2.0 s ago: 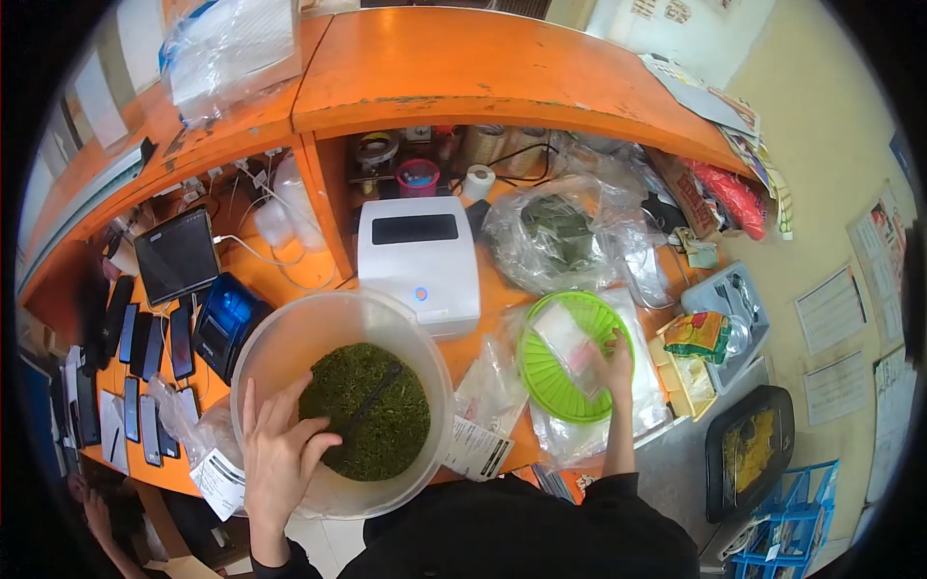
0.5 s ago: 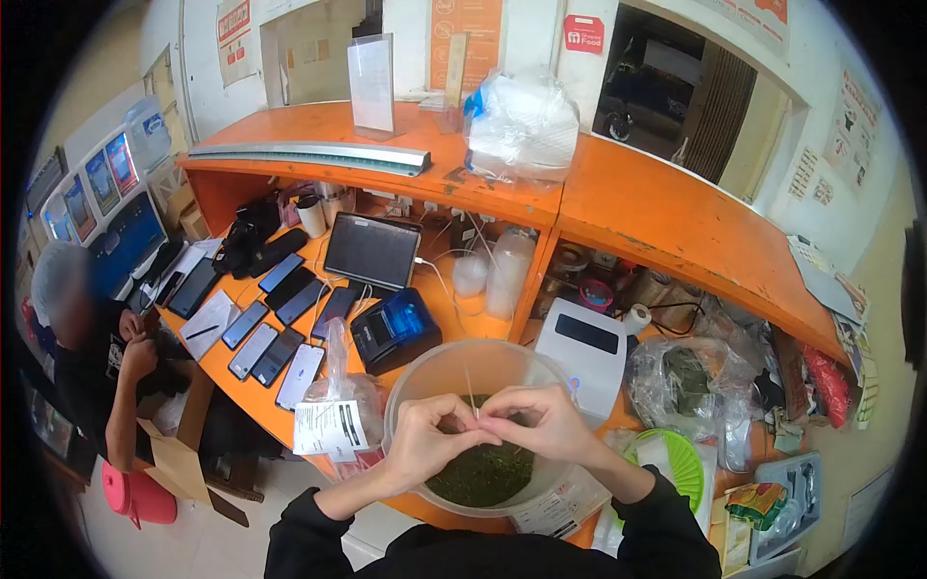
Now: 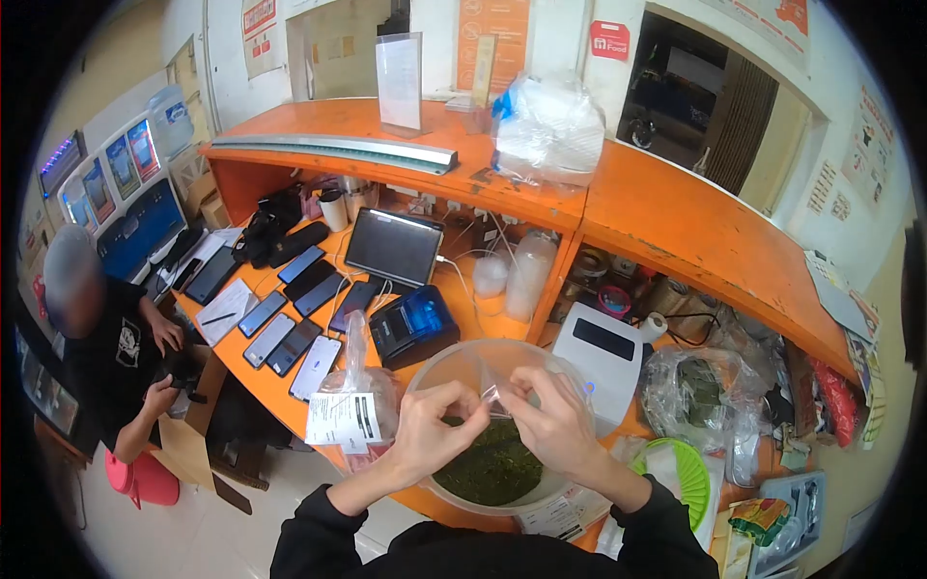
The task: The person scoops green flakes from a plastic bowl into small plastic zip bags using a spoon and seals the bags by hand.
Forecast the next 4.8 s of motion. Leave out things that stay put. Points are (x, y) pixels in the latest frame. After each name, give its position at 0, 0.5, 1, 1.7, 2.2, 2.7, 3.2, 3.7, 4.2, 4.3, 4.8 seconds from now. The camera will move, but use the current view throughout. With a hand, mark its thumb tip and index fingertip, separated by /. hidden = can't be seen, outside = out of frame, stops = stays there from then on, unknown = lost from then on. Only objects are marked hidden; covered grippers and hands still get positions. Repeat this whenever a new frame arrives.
black plastic spoon: hidden hidden (479, 454) (521, 465) (522, 471) (509, 460) (513, 464) (513, 466) (514, 468) (513, 468) (500, 391)
small clear zip bag: (488, 388) (491, 407) (374, 411) (335, 442) (340, 442) (332, 443) (328, 439) (322, 446) (323, 445) (323, 446) (382, 407)
left hand: (486, 407)/(473, 411) (481, 430)/(484, 375) (378, 435)/(364, 373) (312, 441)/(296, 397) (315, 440)/(300, 399) (305, 441)/(291, 401) (303, 439)/(291, 397) (293, 446)/(282, 402) (294, 447)/(283, 399) (294, 447)/(283, 400) (401, 424)/(378, 373)
right hand: (515, 408)/(505, 393) (490, 418)/(488, 391) (499, 446)/(498, 442) (537, 457)/(537, 456) (540, 453)/(539, 453) (525, 449)/(524, 452) (529, 437)/(521, 444) (522, 442)/(516, 449) (525, 443)/(520, 452) (522, 444)/(519, 452) (527, 374)/(513, 375)

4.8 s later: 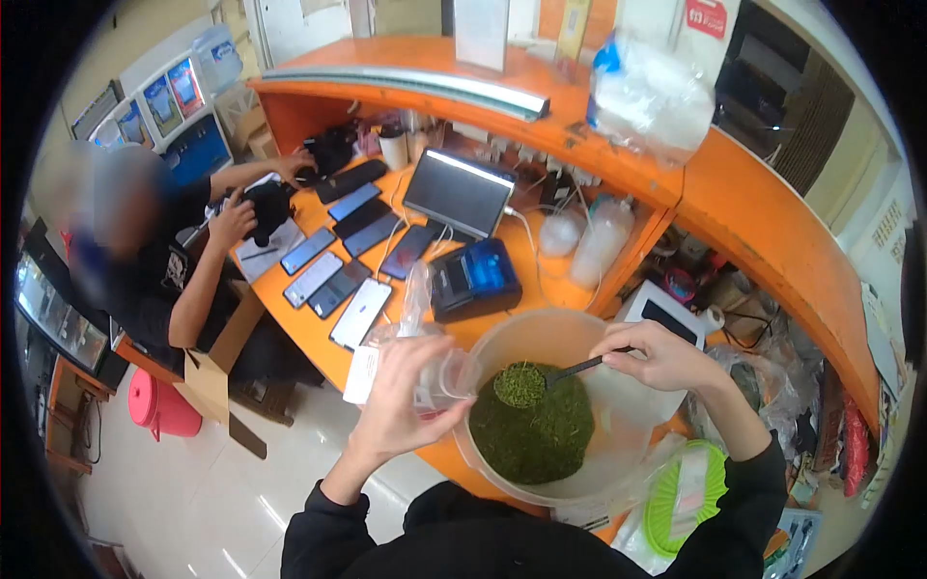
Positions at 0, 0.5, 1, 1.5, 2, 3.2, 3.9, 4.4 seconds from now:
black plastic spoon: (568, 371) (604, 367) (609, 355) hidden hidden hidden hidden hidden
small clear zip bag: (446, 382) (548, 372) (539, 363) (543, 383) (583, 378) (512, 402) (549, 440) (545, 450)
left hand: (464, 402)/(447, 344) (570, 397)/(579, 334) (550, 386)/(559, 313) (557, 398)/(558, 332) (567, 399)/(581, 368) (501, 397)/(513, 382) (536, 430)/(544, 420) (538, 438)/(544, 428)
right hand: (608, 361)/(593, 360) (656, 378)/(647, 364) (668, 370)/(661, 351) (626, 405)/(635, 389) (626, 400)/(627, 392) (538, 398)/(539, 386) (571, 423)/(574, 417) (573, 439)/(576, 435)

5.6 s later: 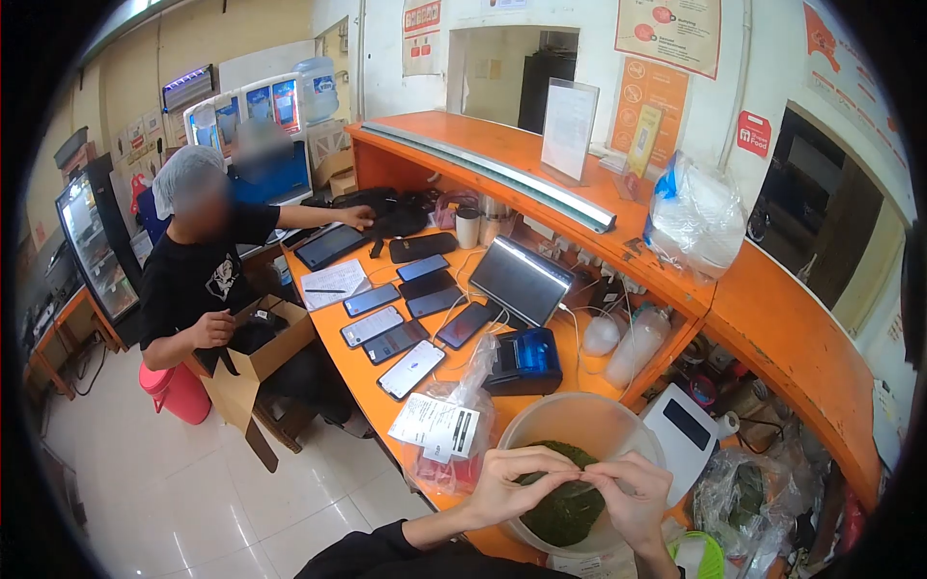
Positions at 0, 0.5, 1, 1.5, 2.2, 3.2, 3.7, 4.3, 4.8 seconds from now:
small clear zip bag: (577, 488) (587, 493) (592, 468) (579, 478) (577, 482) hidden hidden hidden hidden
small clear zip bag: hidden hidden hidden hidden hidden hidden outside (624, 451) (570, 441)
left hand: (566, 476)/(574, 468) (581, 479)/(588, 473) (584, 462)/(599, 456) (574, 473)/(579, 467) (557, 463)/(575, 473) (549, 439)/(549, 402) (544, 430)/(545, 397) (601, 489)/(608, 464) (584, 473)/(584, 468)
right hand: (594, 475)/(593, 471) (597, 483)/(599, 480) (616, 463)/(616, 458) (589, 476)/(592, 470) (595, 482)/(592, 480) outside outside (625, 447)/(640, 411) (588, 476)/(595, 458)

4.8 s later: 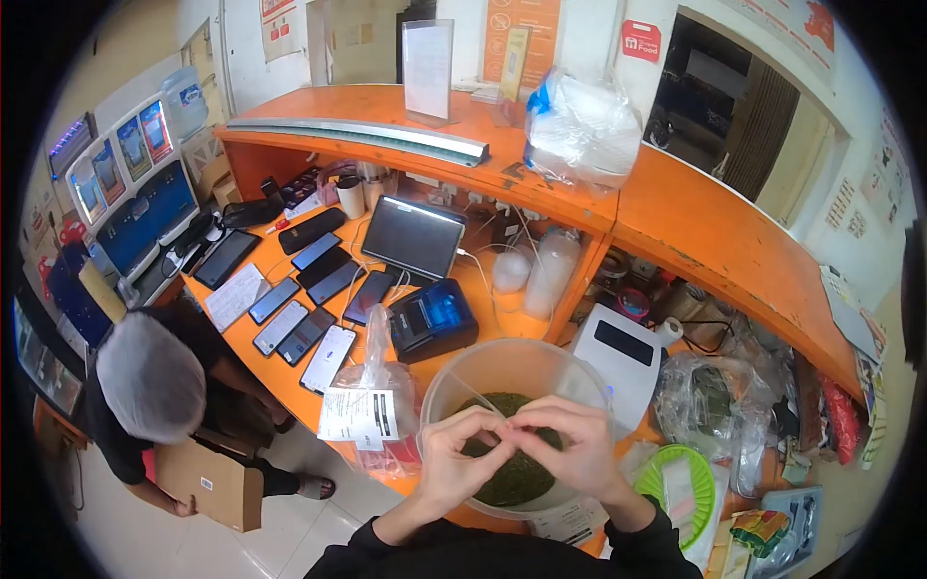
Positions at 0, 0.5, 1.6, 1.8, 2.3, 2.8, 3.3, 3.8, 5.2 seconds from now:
black plastic spoon: hidden hidden (488, 438) (534, 454) (537, 455) (526, 465) (523, 426) (512, 452) (546, 396)
small clear zip bag: (484, 405) (522, 404) (364, 472) (354, 461) (358, 453) (336, 463) (376, 433) (400, 425) (507, 404)
left hand: (512, 435)/(510, 430) (519, 424)/(512, 422) (310, 508)/(328, 422) (300, 491)/(319, 416) (310, 496)/(323, 411) (287, 496)/(294, 421) (399, 461)/(373, 401) (431, 453)/(392, 395) (524, 423)/(523, 380)
right hand: (515, 440)/(516, 419) (539, 421)/(531, 397) (514, 430)/(512, 433) (555, 458)/(556, 461) (562, 429)/(544, 441) (548, 436)/(532, 448) (550, 404)/(529, 409) (542, 450)/(520, 447) (601, 402)/(576, 387)

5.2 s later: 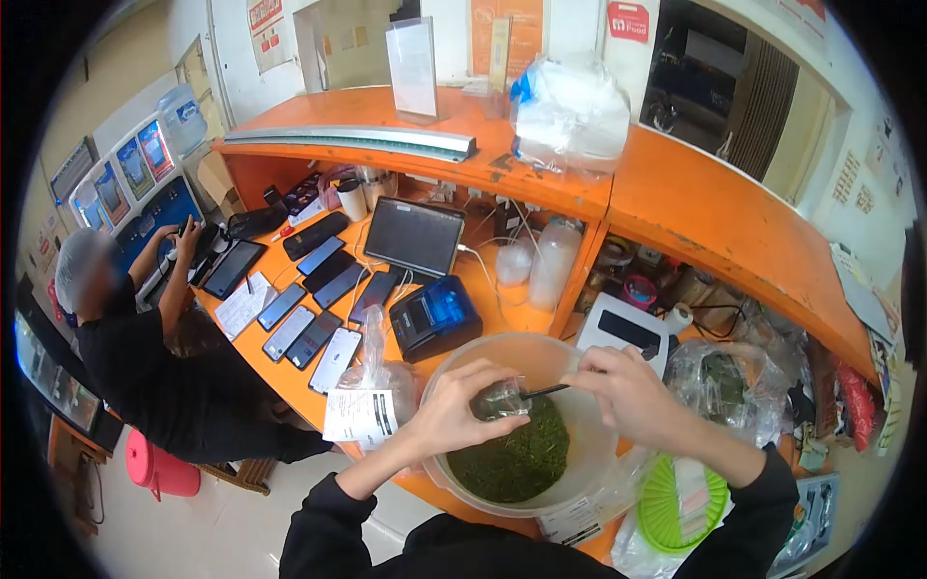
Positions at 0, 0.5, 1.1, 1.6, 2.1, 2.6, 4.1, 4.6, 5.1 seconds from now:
black plastic spoon: (543, 391) (550, 371) (594, 366) (559, 388) (530, 405) stops
small clear zip bag: (500, 401) (491, 397) (464, 403) (498, 412) (493, 423) (507, 428) (514, 433) (514, 429) (600, 386)
left hand: (518, 419)/(517, 376) (510, 429)/(497, 353) (480, 424)/(487, 385) (511, 435)/(517, 426) (490, 417)/(503, 405) (498, 418)/(507, 410) (493, 423)/(505, 416) (492, 420)/(501, 410) (447, 392)/(464, 405)
right hand: (597, 397)/(570, 382) (598, 386)/(570, 373) (625, 390)/(603, 372) (524, 411)/(524, 408) (524, 410)/(524, 408) (524, 417)/(527, 410) (529, 413)/(529, 418) (536, 412)/(547, 419) (646, 383)/(637, 392)

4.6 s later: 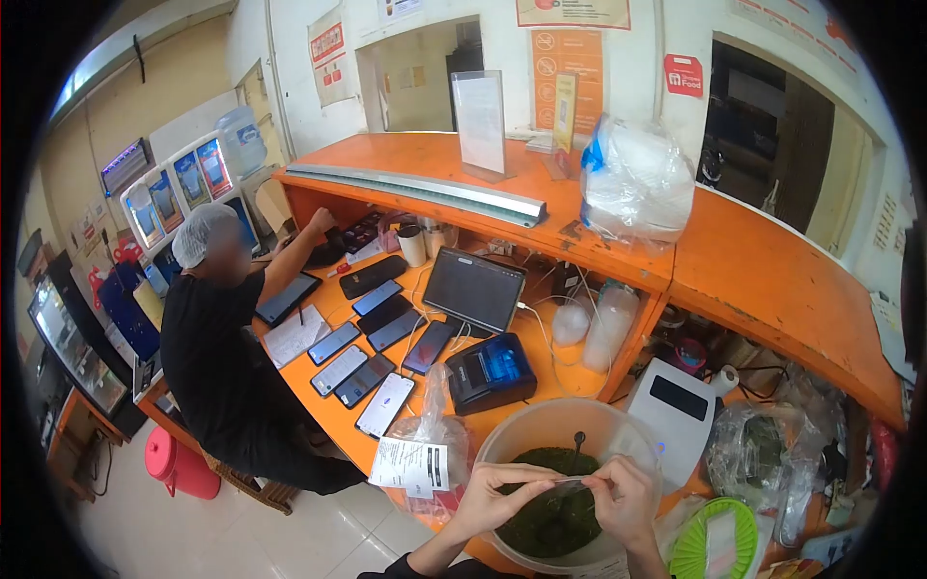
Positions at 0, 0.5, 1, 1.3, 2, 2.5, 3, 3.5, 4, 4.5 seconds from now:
small clear zip bag: (566, 494) (652, 457) hidden hidden hidden hidden hidden hidden hidden hidden
small clear zip bag: hidden hidden hidden (718, 573) (754, 534) (732, 548) (536, 485) (548, 471) (550, 460) (570, 479)
left hand: (547, 484)/(556, 476) (507, 456)/(521, 468) (510, 452)/(515, 435) (510, 451)/(518, 444) (508, 453)/(517, 450) (510, 452)/(520, 452) (548, 495)/(550, 476) (544, 481)/(546, 479) (536, 474)/(521, 478) (562, 496)/(575, 450)
right hand: (588, 478)/(598, 486) (694, 455)/(685, 463) (788, 484)/(802, 473) outside/(734, 567) (761, 536)/(768, 531) (754, 531)/(754, 530) (543, 492)/(552, 489) (551, 488)/(556, 482) (568, 483)/(566, 469) (562, 488)/(570, 463)

